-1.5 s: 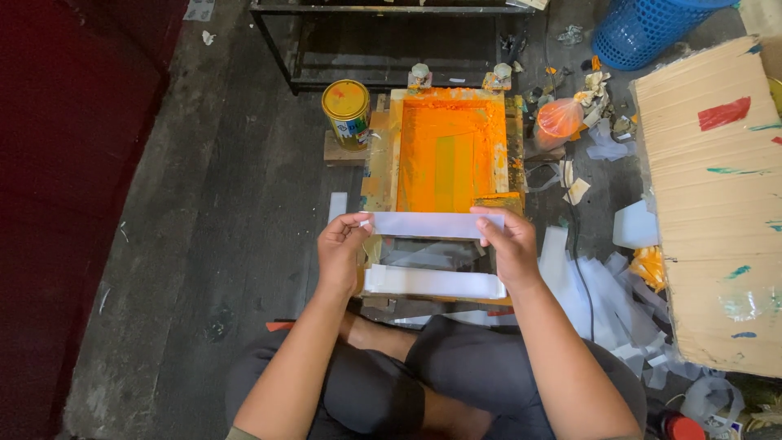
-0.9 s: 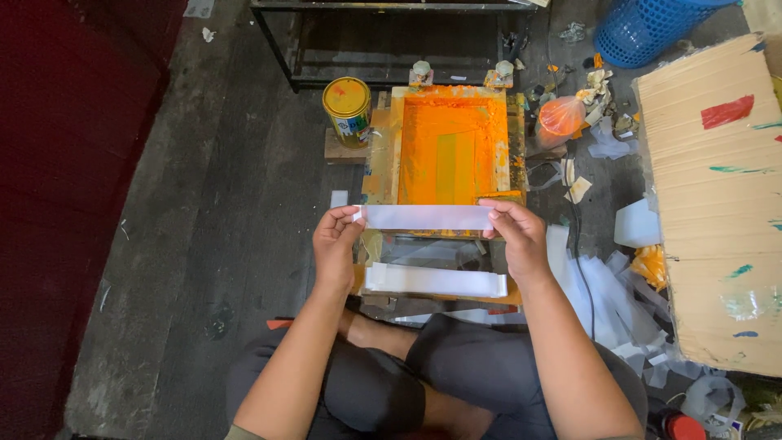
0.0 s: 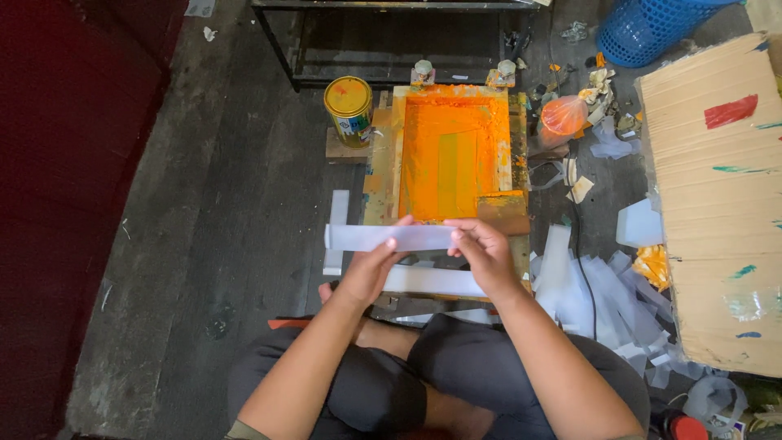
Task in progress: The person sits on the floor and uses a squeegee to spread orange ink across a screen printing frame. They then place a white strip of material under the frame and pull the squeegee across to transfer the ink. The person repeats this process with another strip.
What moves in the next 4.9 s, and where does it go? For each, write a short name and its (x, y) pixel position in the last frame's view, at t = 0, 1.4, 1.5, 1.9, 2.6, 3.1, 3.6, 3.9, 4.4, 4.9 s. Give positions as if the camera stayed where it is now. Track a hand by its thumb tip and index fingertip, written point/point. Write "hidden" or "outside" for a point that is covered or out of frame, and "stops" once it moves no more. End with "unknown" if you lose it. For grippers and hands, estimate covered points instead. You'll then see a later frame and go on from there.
translucent white strip: (393, 238) (418, 234) (423, 232) (442, 222) (441, 221) (441, 216) (445, 213) (447, 214) (453, 216) (486, 241)
left hand: (396, 239)/(405, 217) (403, 238)/(390, 236) (402, 232)/(391, 231) (380, 220)/(378, 218) (373, 221)/(373, 216) (370, 223)/(376, 215) (380, 224)/(377, 210) (385, 227)/(380, 215) (388, 231)/(384, 219) (421, 253)/(417, 236)
right hand: (456, 234)/(448, 222) (484, 228)/(478, 215) (491, 226)/(485, 211) (512, 219)/(506, 206) (508, 218)/(503, 206) (508, 218)/(503, 209) (510, 217)/(508, 211) (504, 217)/(511, 205) (504, 218)/(494, 193) (446, 246)/(435, 230)

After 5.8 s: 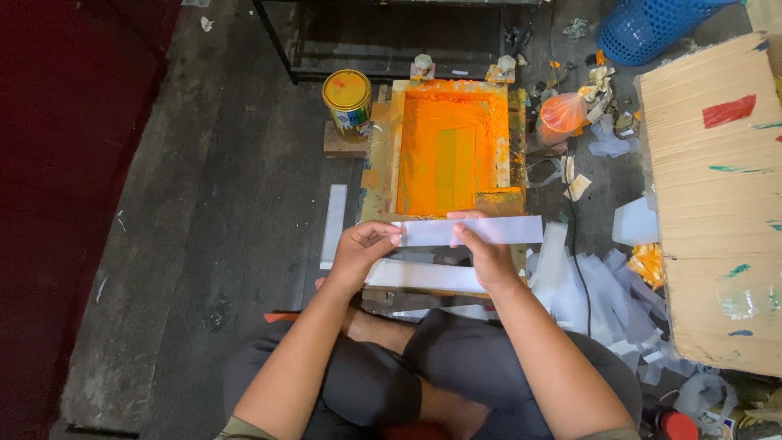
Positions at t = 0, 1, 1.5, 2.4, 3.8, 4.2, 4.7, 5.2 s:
translucent white strip: (467, 231) (413, 216) (387, 229) (376, 246) (432, 225) (431, 221) (425, 225) (395, 224)
left hand: (403, 240)/(401, 228) (360, 210)/(343, 201) (392, 233)/(402, 204) (420, 243)/(413, 239) (387, 223)/(384, 227) (378, 217)/(382, 214) (373, 220)/(370, 208) (336, 234)/(339, 223)
right hand: (456, 227)/(452, 215) (477, 216)/(473, 204) (453, 230)/(449, 219) (438, 245)/(435, 234) (495, 220)/(494, 208) (493, 218)/(490, 208) (481, 226)/(479, 208) (461, 220)/(459, 194)

